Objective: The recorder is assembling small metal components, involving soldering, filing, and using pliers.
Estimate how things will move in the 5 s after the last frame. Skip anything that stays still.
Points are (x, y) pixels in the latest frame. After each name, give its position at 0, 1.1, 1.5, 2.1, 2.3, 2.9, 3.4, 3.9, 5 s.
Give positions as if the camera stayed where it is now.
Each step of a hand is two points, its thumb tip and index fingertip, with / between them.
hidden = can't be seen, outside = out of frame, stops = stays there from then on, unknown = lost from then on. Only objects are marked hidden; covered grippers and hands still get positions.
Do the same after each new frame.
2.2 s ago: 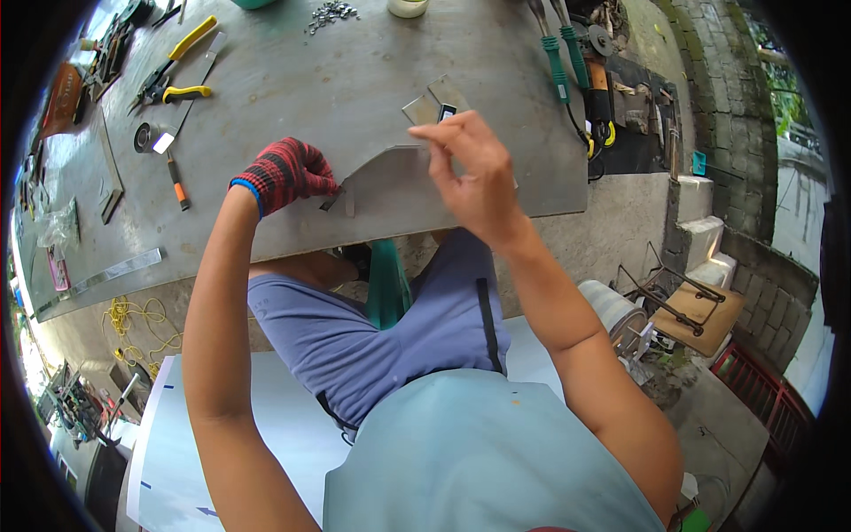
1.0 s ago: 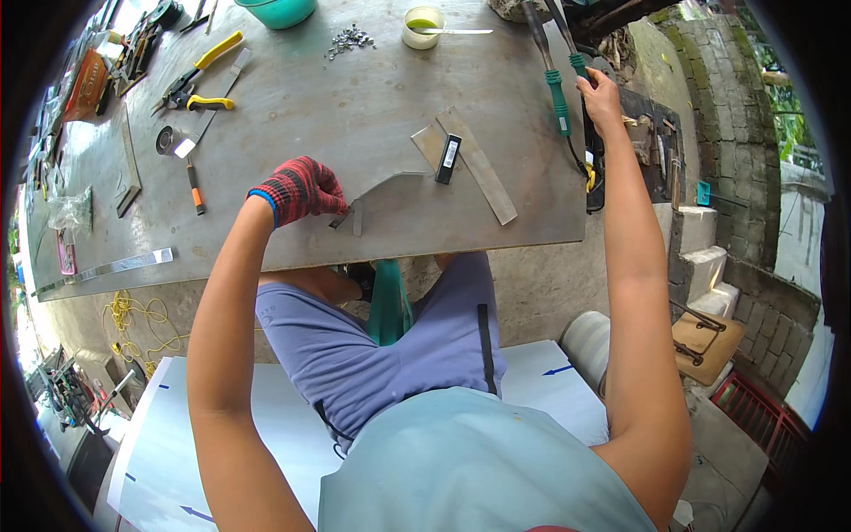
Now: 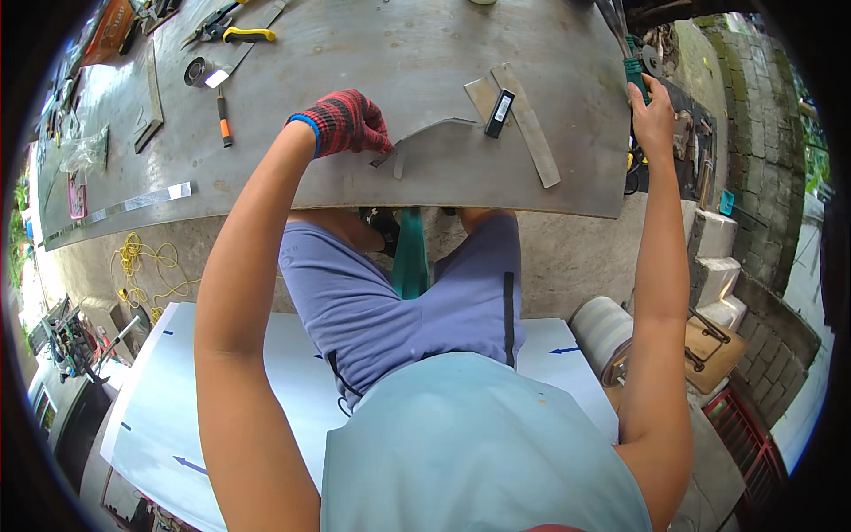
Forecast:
green-handled soldering iron: (632, 64) (604, 44) (604, 44) (604, 44) (604, 44) (604, 44) (604, 44) (604, 44) (574, 155)
thin metal flux applicator strip: hidden outside (550, 4) (446, 143) (440, 141) (436, 138) (479, 55) outside hidden
right hand: (630, 81)/(638, 75) outside (572, 17)/(567, 0) (471, 146)/(464, 137) (460, 143)/(454, 136) (457, 138)/(450, 130) outside (530, 3)/outside (626, 176)/(626, 147)

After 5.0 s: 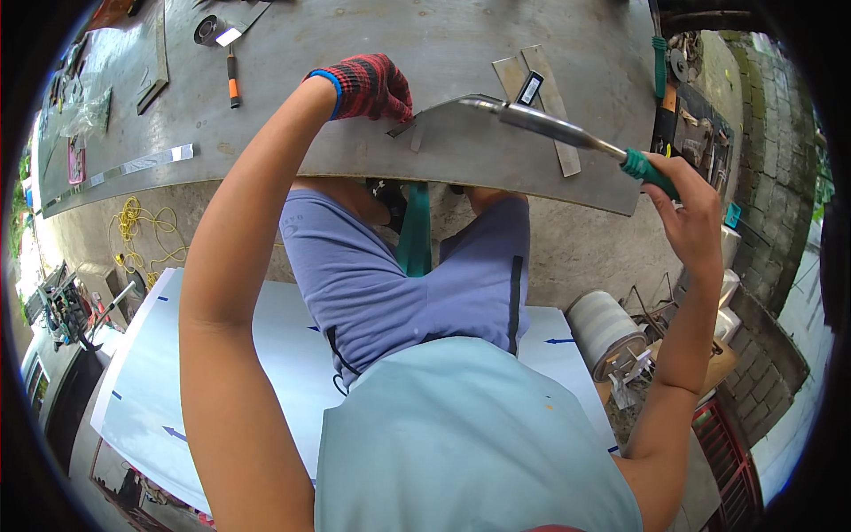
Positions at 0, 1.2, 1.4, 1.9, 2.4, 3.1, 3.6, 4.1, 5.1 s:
green-handled soldering iron: (605, 148) (543, 124) (542, 123) (540, 119) (539, 119) (540, 113) stops
right hand: (654, 177)/(658, 147) (594, 142)/(585, 116) (595, 143)/(586, 115) (597, 137)/(586, 111) (595, 137)/(587, 113) (595, 128)/(586, 102) (594, 128)/(585, 102) (592, 126)/(585, 101) (602, 123)/(594, 111)

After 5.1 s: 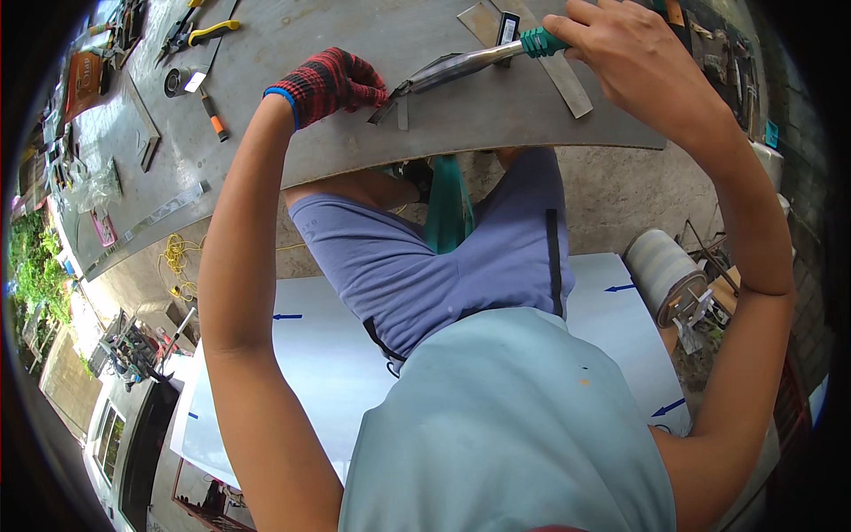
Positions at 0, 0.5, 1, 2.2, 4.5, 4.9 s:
right hand: (588, 50)/(575, 39) (580, 42)/(555, 17) (594, 45)/(556, 18) (584, 35)/(557, 16) (582, 37)/(549, 11) (590, 34)/(540, 11)

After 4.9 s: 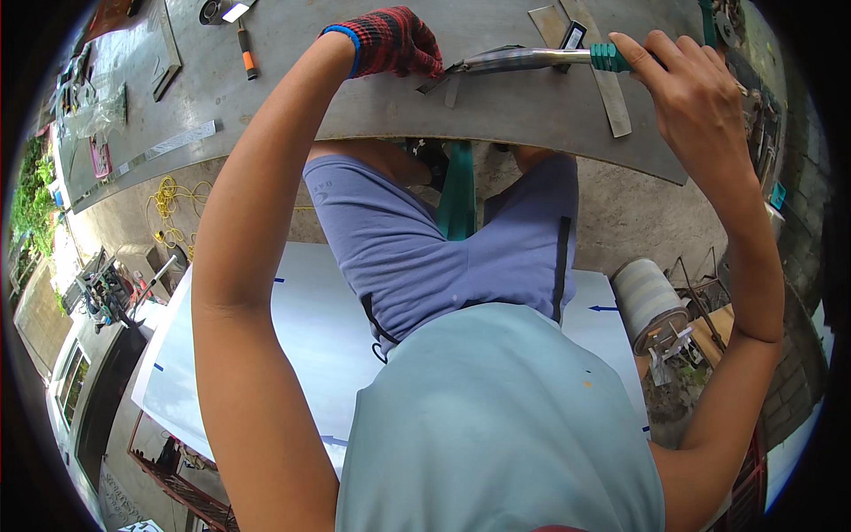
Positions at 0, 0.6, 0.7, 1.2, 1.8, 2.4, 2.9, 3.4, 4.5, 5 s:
right hand: (655, 65)/(617, 30) (652, 67)/(620, 29) (660, 68)/(624, 33) (647, 67)/(618, 30) (650, 69)/(621, 34) (645, 68)/(618, 34) (647, 67)/(618, 32) (647, 68)/(618, 31) (642, 78)/(633, 54) (648, 82)/(637, 54)

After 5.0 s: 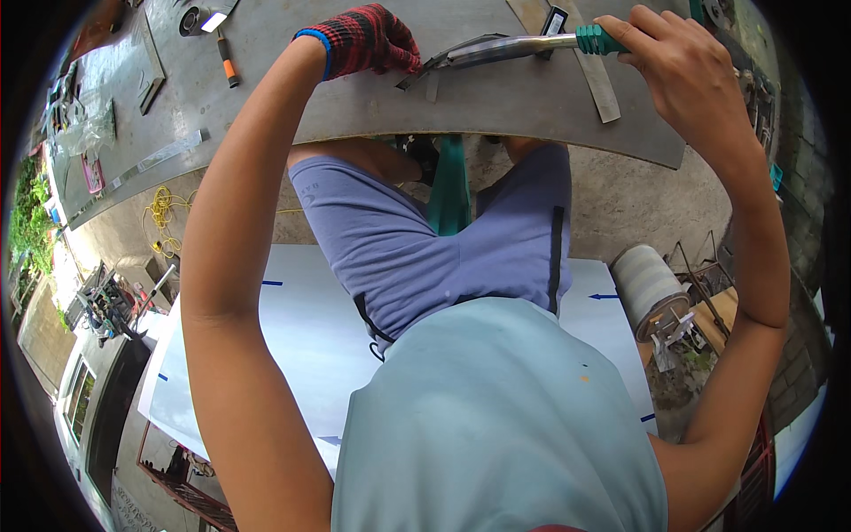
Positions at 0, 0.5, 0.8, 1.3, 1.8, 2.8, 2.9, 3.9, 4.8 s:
green-handled soldering iron: (560, 41) (553, 39) (549, 39) (540, 40) (553, 41) (570, 47) (570, 45) (630, 32) (576, 65)
right hand: (633, 63)/(619, 35) (624, 54)/(614, 32) (624, 52)/(613, 30) (637, 44)/(593, 6) (637, 51)/(601, 12) (651, 61)/(625, 31) (656, 62)/(628, 32) (700, 91)/(706, 55) (666, 175)/(653, 112)

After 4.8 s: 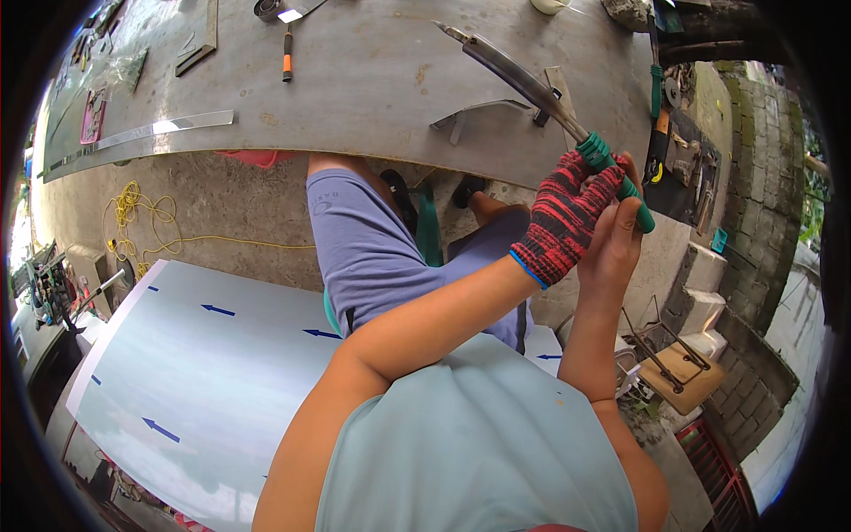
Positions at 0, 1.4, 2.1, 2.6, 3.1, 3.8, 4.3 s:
green-handled soldering iron: (572, 128) (534, 119) (513, 117) (532, 112) (550, 111) (665, 171) (658, 101)
left hand: (614, 179)/(619, 165) (441, 122)/(428, 131) (440, 120)/(430, 131) (442, 120)/(430, 130) (437, 123)/(426, 131) (517, 364)/(559, 389) (559, 431)/(616, 445)
right hand: (629, 198)/(618, 163) (605, 128)/(604, 107) (580, 121)/(577, 96) (599, 116)/(598, 95) (628, 115)/(615, 99) (710, 228)/(700, 207) (678, 159)/(673, 150)

